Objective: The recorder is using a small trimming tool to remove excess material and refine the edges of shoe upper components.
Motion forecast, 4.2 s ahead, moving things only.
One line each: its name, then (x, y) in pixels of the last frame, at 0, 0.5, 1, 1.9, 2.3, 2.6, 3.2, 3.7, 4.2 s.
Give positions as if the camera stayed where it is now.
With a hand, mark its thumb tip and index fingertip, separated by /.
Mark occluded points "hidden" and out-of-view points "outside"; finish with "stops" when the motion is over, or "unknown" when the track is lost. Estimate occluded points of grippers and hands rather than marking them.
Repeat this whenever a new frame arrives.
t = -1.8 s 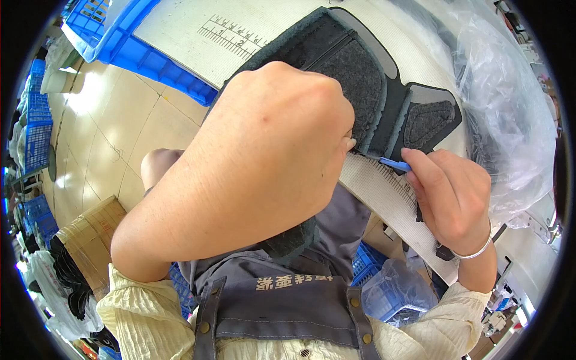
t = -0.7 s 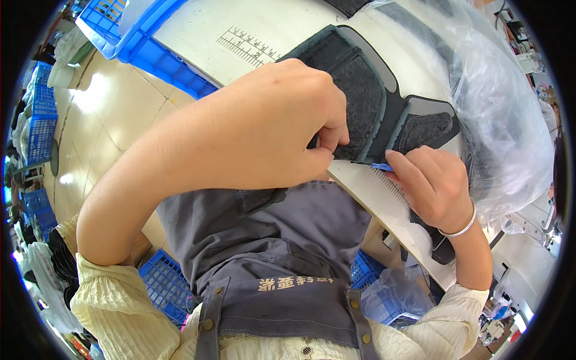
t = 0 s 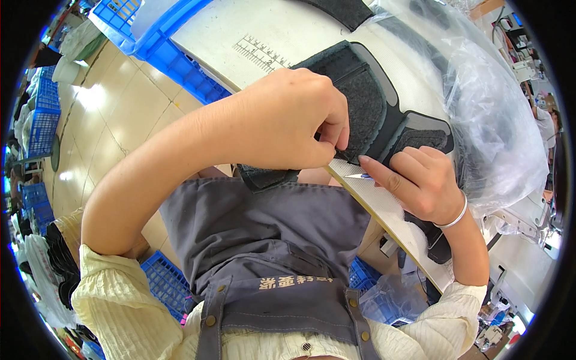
blue-handled trimming knife: (367, 176) (395, 190) (369, 175) (372, 174) (367, 177) (365, 176) (370, 175) (372, 175) (376, 184)
left hand: (323, 146)/(312, 143) (324, 159)/(323, 152) (328, 157)/(329, 154) (332, 155)/(330, 151) (331, 156)/(328, 151) (331, 156)/(328, 151) (332, 151)/(329, 148) stops
right hand: (387, 184)/(368, 160) (392, 201)/(390, 172) (384, 188)/(384, 170) (389, 188)/(386, 169) (387, 188)/(382, 176) (385, 189)/(380, 179) (390, 187)/(386, 174) (391, 183)/(388, 169) (387, 191)/(386, 173)

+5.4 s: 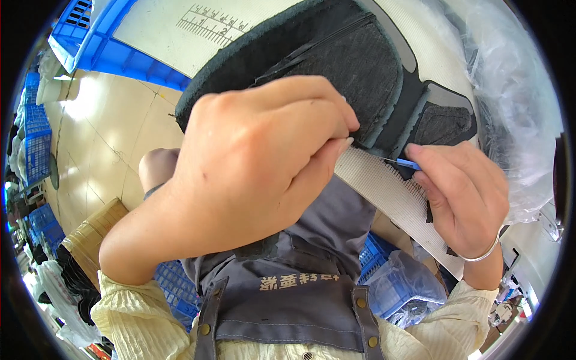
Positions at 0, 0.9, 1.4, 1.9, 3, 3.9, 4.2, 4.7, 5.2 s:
black fleece-lined shoe upper: (364, 94) (365, 90) (368, 89) (370, 88) stops
blue-handled trimming knife: (409, 164) (392, 159) (385, 165) (388, 159) (385, 158) (386, 158) (378, 157) (386, 153) (383, 151)
right hand: (418, 174)/(419, 150) (415, 173)/(407, 146) (412, 185)/(405, 155) (414, 180)/(406, 149) (412, 180)/(402, 150) (407, 173)/(404, 147) (407, 178)/(399, 152) (410, 171)/(406, 146) (407, 166)/(405, 145)

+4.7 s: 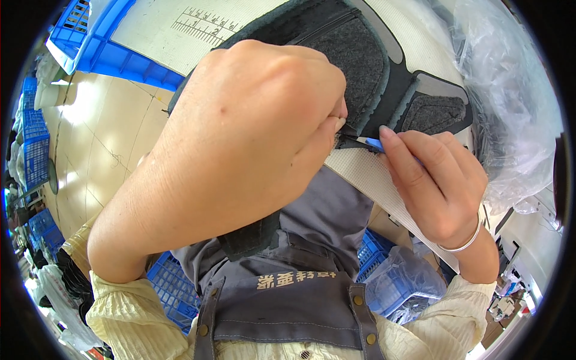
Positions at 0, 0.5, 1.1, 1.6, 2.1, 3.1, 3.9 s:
black fleece-lined shoe upper: (360, 77) (357, 77) (344, 73) (347, 76) (348, 76) (343, 79) (349, 74)
left hand: (301, 114)/(309, 112) (300, 131)/(311, 124) (319, 132)/(319, 131) (319, 123)/(321, 124) (317, 127)/(317, 127) (310, 134)/(311, 132) (315, 130)/(315, 130)
right hand: (402, 162)/(395, 135) (399, 157)/(394, 135) (392, 152)/(393, 128) (391, 150)/(394, 130) (395, 150)/(398, 131) (395, 156)/(399, 139) (397, 142)/(402, 128)

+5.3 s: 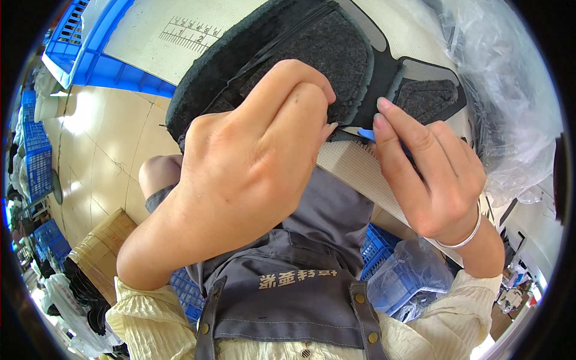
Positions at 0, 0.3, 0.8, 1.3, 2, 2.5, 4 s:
black fleece-lined shoe upper: (340, 72) (343, 73) (345, 73) (372, 65) (341, 344) outside (304, 325)
blue-handled trimming knife: (369, 134) (371, 135) (417, 196) (434, 251) outside outside outside
left hand: (313, 124)/(309, 126) (313, 125)/(310, 127) (305, 110)/(300, 111) (316, 140)/(295, 136) (324, 358)/(303, 343) outside (283, 298)/(305, 306)
right hand: (393, 138)/(392, 119) (390, 140)/(391, 119) (394, 149)/(393, 125) (433, 141)/(428, 142) outside/(378, 344) outside (386, 346)/(372, 336)

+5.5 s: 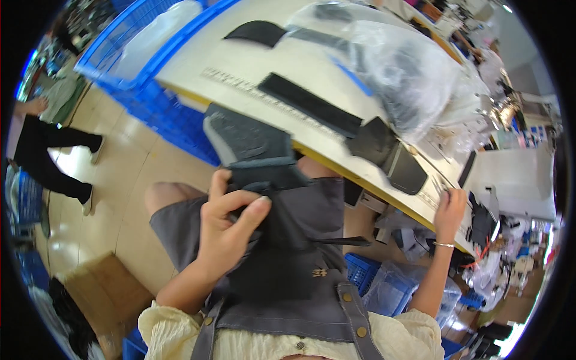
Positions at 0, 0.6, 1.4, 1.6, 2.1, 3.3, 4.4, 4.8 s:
black fleece-lined shoe upper: (273, 193) (259, 206) (258, 203) (259, 201) (265, 203) (267, 186) (270, 172) (272, 181)
metal thread snips: (443, 186) (310, 231) (290, 216) (290, 214) (289, 213) (315, 208) (288, 223) (305, 223)
left hand: (265, 206)/(262, 206) (267, 229)/(258, 229) (261, 223)/(258, 228) (264, 223)/(260, 229) (269, 226)/(262, 227) (285, 222)/(270, 209) (272, 202)/(277, 191) (275, 215)/(281, 210)
right hand: (446, 195)/(449, 189) (307, 244)/(312, 206) (298, 221)/(303, 205) (297, 216)/(302, 202) (292, 221)/(297, 204) (293, 206)/(307, 199) (284, 205)/(290, 201) (274, 215)/(294, 205)

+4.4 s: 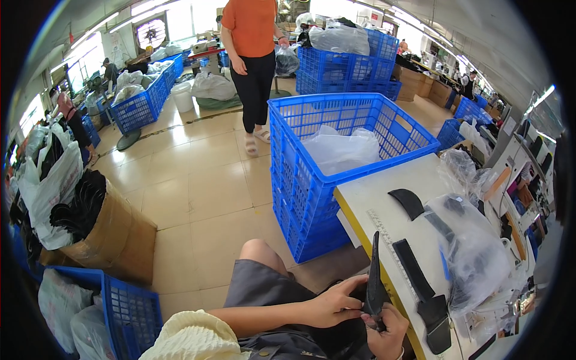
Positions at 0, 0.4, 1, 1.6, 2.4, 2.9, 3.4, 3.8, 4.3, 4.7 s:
black fleece-lined shoe upper: (374, 295) (372, 301) (372, 298) (355, 310) (356, 314) (358, 313) (357, 318) (361, 311) (377, 295) (359, 308)
metal thread snips: (379, 324) (384, 330) (403, 312) (374, 326) (370, 326) (369, 327) (368, 331) (372, 325) (432, 326) (376, 327)
left hand: (358, 313)/(366, 308) (358, 321)/(360, 320) (364, 318)/(355, 316) (355, 327)/(349, 319) (354, 331)/(349, 322) (356, 331)/(350, 322) (355, 336)/(350, 325) (358, 331)/(354, 322) (373, 321)/(364, 315) (354, 322)/(350, 316)
right hand: (373, 317)/(377, 317) (365, 319)/(375, 320) (387, 308)/(390, 313) (373, 332)/(385, 322) (372, 331)/(380, 323) (369, 333)/(378, 325) (365, 335)/(378, 328) (366, 330)/(377, 321) (422, 325)/(412, 333) (365, 318)/(372, 311)

